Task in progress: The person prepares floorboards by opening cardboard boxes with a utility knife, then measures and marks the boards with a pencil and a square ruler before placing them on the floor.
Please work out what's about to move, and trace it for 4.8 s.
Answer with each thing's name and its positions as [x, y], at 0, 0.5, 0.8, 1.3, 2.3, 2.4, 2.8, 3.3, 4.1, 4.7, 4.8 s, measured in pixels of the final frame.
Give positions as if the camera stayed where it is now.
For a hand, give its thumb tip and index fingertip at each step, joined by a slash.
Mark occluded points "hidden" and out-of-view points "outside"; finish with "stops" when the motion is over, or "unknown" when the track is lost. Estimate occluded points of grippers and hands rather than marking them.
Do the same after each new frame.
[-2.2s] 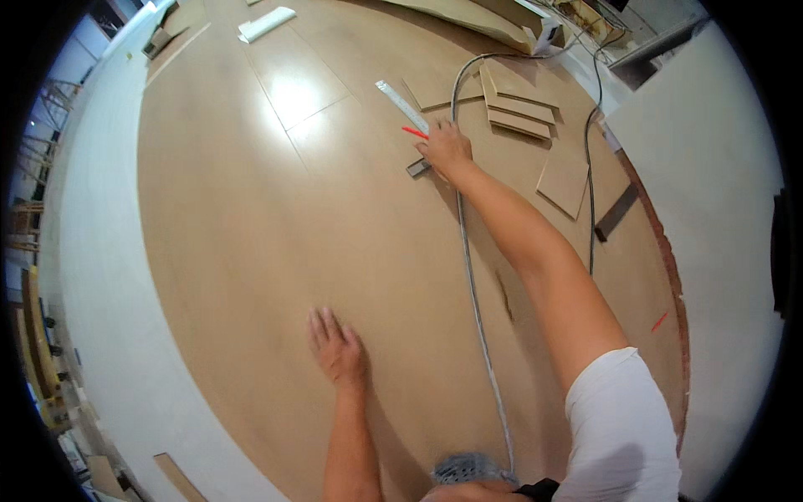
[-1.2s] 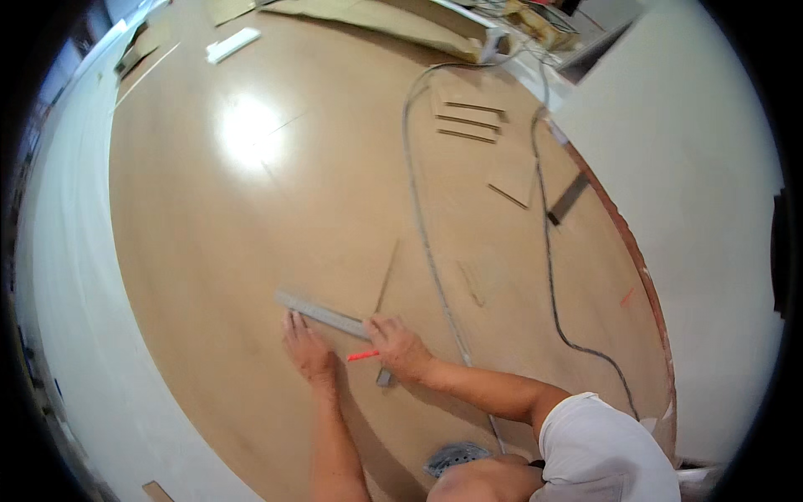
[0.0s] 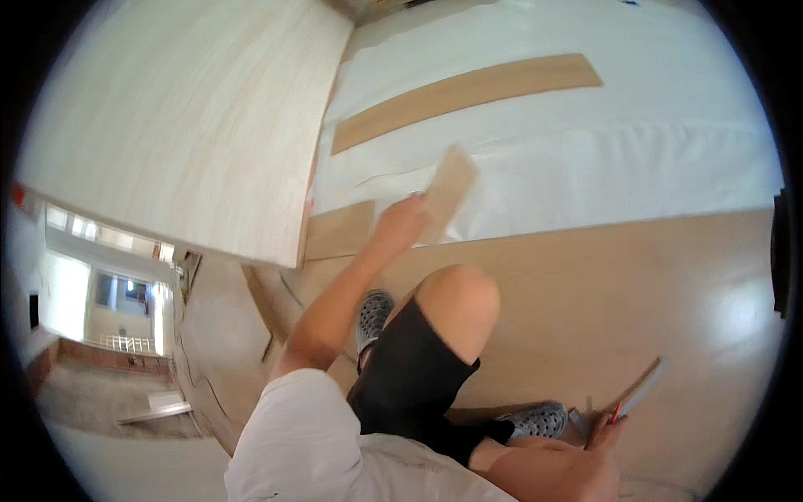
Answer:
metal square ruler: [634, 395] [647, 374] [640, 307] [422, 215] [377, 228] [377, 228] [377, 228] [400, 228] [329, 210] [345, 216] [345, 217]
red pencil: [616, 413] [644, 406] [659, 356] [476, 232] [400, 240] [395, 241] [391, 250] [440, 233] [372, 228] [397, 264] [401, 263]
small square floorboard offcut: [448, 191] [296, 226] [301, 221] [295, 220] [333, 303] stops
left hand: [431, 217]/[422, 199] [298, 246]/[298, 247] [304, 244]/[304, 245] [300, 247]/[296, 242] [328, 270]/[324, 264] [328, 260]/[323, 252] [328, 260]/[323, 252] [332, 261]/[330, 255] [345, 223]/[345, 215] [355, 204]/[356, 197] [355, 203]/[356, 196]
right hand: [611, 415]/[622, 414] [637, 407]/[648, 407] [651, 367]/[664, 362] [478, 237]/[483, 226] [395, 244]/[406, 246] [389, 246]/[400, 247] [387, 252]/[396, 251] [430, 246]/[442, 239] [365, 234]/[368, 244] [388, 266]/[391, 271] [391, 268]/[395, 272]

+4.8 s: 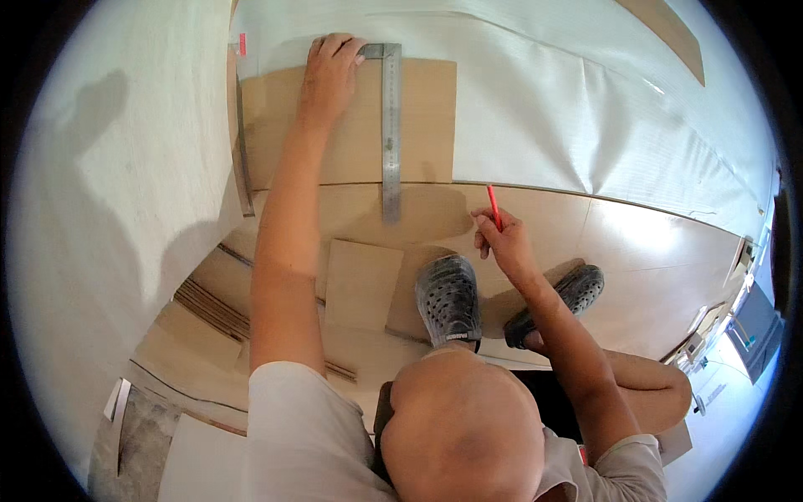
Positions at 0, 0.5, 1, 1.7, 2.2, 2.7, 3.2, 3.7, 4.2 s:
red pencil: [494, 210] [484, 211] [476, 214] [469, 207] [481, 204] [448, 179] [413, 96] [413, 106] [437, 149]
left hand: [360, 56]/[364, 41] [355, 56]/[360, 41] [359, 58]/[357, 41] [358, 57]/[359, 42] [358, 58]/[361, 42] [372, 61]/[362, 40] [388, 71]/[365, 41] stops
right hand: [480, 218]/[474, 218] [471, 217]/[463, 217] [463, 219]/[455, 224] [454, 210]/[446, 220] [469, 185]/[453, 197] [440, 172]/[439, 157] [404, 103]/[414, 91] [406, 115]/[417, 109] [434, 150]/[439, 140]

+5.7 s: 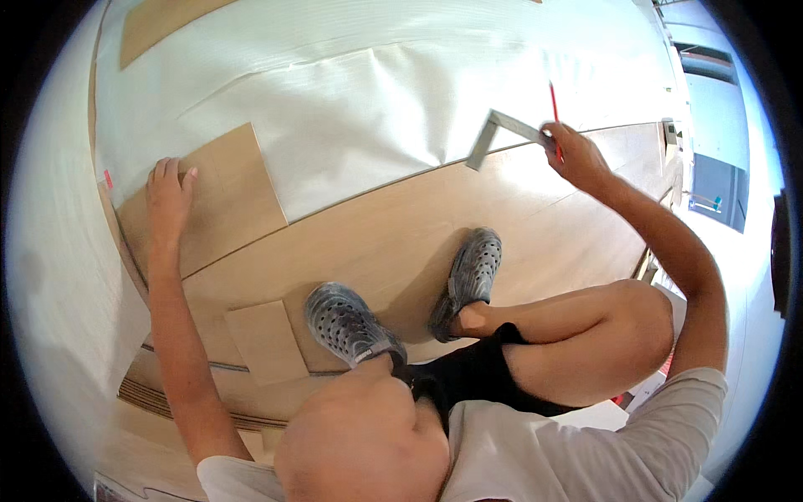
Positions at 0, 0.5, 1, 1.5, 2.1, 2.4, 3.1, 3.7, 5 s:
metal square ruler: [521, 128] [542, 224] [523, 250] stops
red pencil: [556, 119] [553, 243] hidden hidden [535, 152] [534, 159] [510, 158] [494, 154] [394, 156]
short floorboard piece: [207, 201] [197, 182] [261, 303] [286, 381] [272, 380] stops
medium-length floorboard: hidden hidden hidden [279, 438] [279, 438] [249, 428] [224, 425] [216, 407] outside
shorter cut floorboard plank: hidden hidden hidden [134, 442] [134, 442] [134, 442] [149, 458] [184, 497] [168, 482]
cut floorboard plank: hidden hidden hidden [233, 426] [233, 426] [210, 429] [167, 416] [176, 439] [169, 448]
left hand: [190, 168]/[175, 160] [189, 136]/[181, 146] [215, 277]/[214, 280] [258, 386]/[268, 386] [198, 390]/[200, 423] [193, 390]/[186, 420] [226, 424]/[211, 430] [286, 447]/[272, 446] outside
right hand: [549, 150]/[544, 130] [533, 245]/[540, 237] [515, 218]/[519, 211] [517, 176]/[520, 168] [520, 164]/[521, 158] [522, 164]/[523, 162] [495, 160]/[495, 157] [482, 161]/[478, 155] [408, 160]/[385, 148]

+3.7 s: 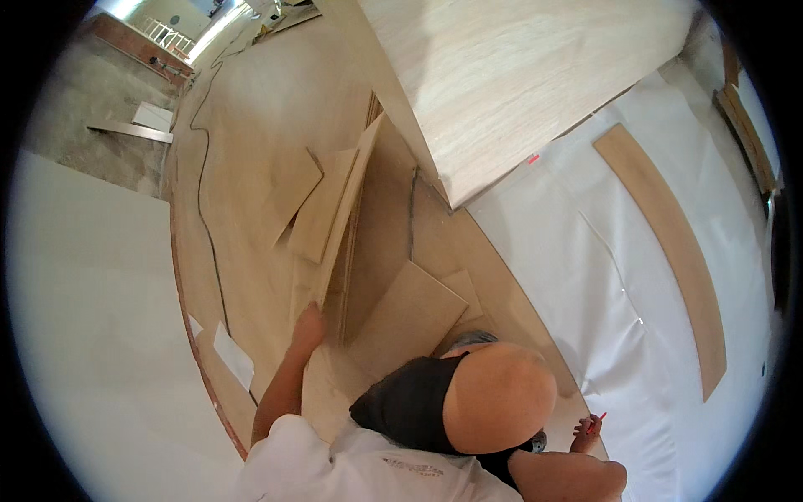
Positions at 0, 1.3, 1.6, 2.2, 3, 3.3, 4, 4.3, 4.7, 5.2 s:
red pencil: [595, 423] [599, 352] [608, 339] [597, 387] [643, 394] [609, 407] [609, 391] [610, 410] [606, 406] [600, 420]
medium-length floorboard: [341, 251] [251, 257] [448, 309] [514, 345] [563, 318] [560, 317] [561, 304] [550, 293] [545, 286] [548, 285]
left hand: [321, 318]/[315, 304] [183, 281]/[194, 270] [335, 291]/[344, 288] [497, 351]/[499, 345] [557, 241]/[540, 224] [557, 236]/[540, 223] [555, 230]/[542, 219] [565, 245]/[557, 234] [562, 240]/[555, 227] [563, 240]/[556, 227]
right hand: [588, 418]/[590, 414] [600, 359]/[601, 346] [582, 342]/[587, 326] [552, 398]/[563, 392] [639, 381]/[638, 393] [609, 396]/[599, 408] [606, 388]/[602, 399] [601, 401]/[606, 404] stops

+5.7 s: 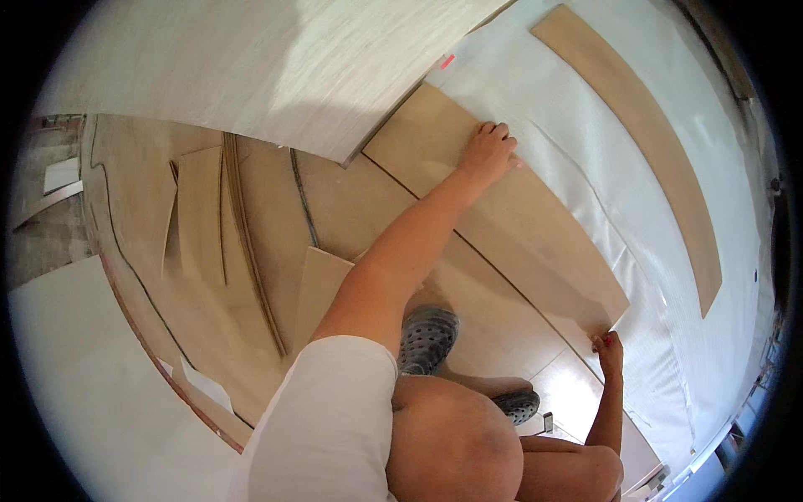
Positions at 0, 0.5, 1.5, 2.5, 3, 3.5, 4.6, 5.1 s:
metal square ruler: [547, 428] [547, 428] [547, 428] [547, 428] [531, 442] [592, 401] [594, 305] [588, 307]
red pencil: [606, 341] [603, 340] hidden hidden [528, 444] [576, 395] [561, 391] [564, 396]
medium-length floorboard: [508, 216] [501, 216] [504, 210] [521, 232] [542, 259] stops
left hand: [517, 164]/[509, 147] [388, 165]/[367, 154] [370, 158]/[356, 153] [349, 156]/[335, 151] [519, 203]/[526, 183] [546, 222]/[556, 201] [596, 251]/[608, 249] [593, 251]/[605, 248]
right hand: [594, 336]/[601, 340] [591, 332]/[595, 338] [592, 335]/[591, 343] [587, 334]/[590, 338] [526, 433]/[532, 442] [571, 388]/[576, 387] [563, 381]/[564, 375] [568, 381]/[567, 374]

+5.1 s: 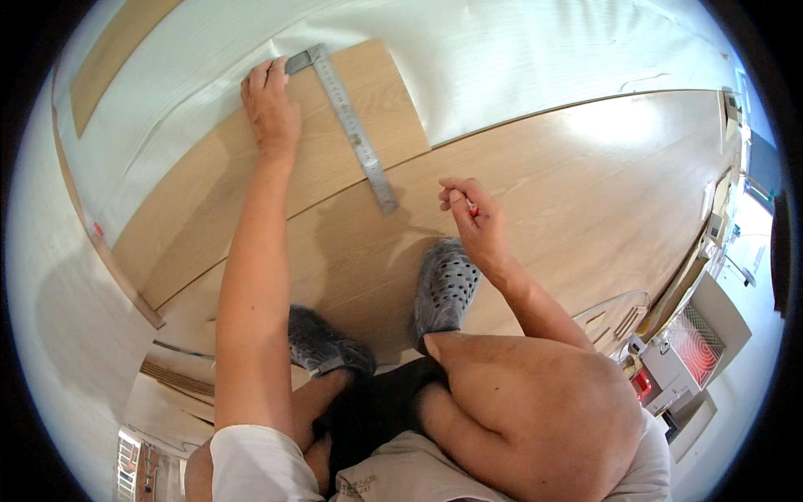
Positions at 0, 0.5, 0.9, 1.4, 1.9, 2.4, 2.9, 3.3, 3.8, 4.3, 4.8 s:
metal square ruler: [348, 115] [345, 114] [343, 107] [338, 111] [366, 99] [503, 183] [511, 185] [512, 184] [523, 179] stops
red pencil: [473, 211] [412, 185] [353, 73] [434, 145] [419, 108] [525, 192] [531, 198] [530, 199] [543, 207] [546, 206] [552, 202]
medium-length floorboard: [270, 169] [270, 169] [270, 169] [270, 169] [270, 169] [230, 169] [218, 176] [209, 175] [268, 58] outside [249, 11]
left hand: [281, 80]/[285, 58] [313, 73]/[287, 57] [314, 75]/[288, 59] [290, 75]/[275, 64] [292, 83]/[283, 74] [201, 133]/[190, 129] [198, 126]/[185, 134] [194, 129]/[183, 143] [242, 3]/[215, 19] outside [219, 306]/[215, 302]
right hand: [452, 193]/[445, 185] [410, 181]/[413, 179] [353, 81]/[364, 87] [415, 168]/[421, 146] [385, 156]/[399, 131] [492, 219]/[506, 204] [500, 223]/[515, 211] [501, 225]/[517, 211] [513, 226]/[529, 215] [516, 229]/[530, 215] [524, 222]/[537, 209]

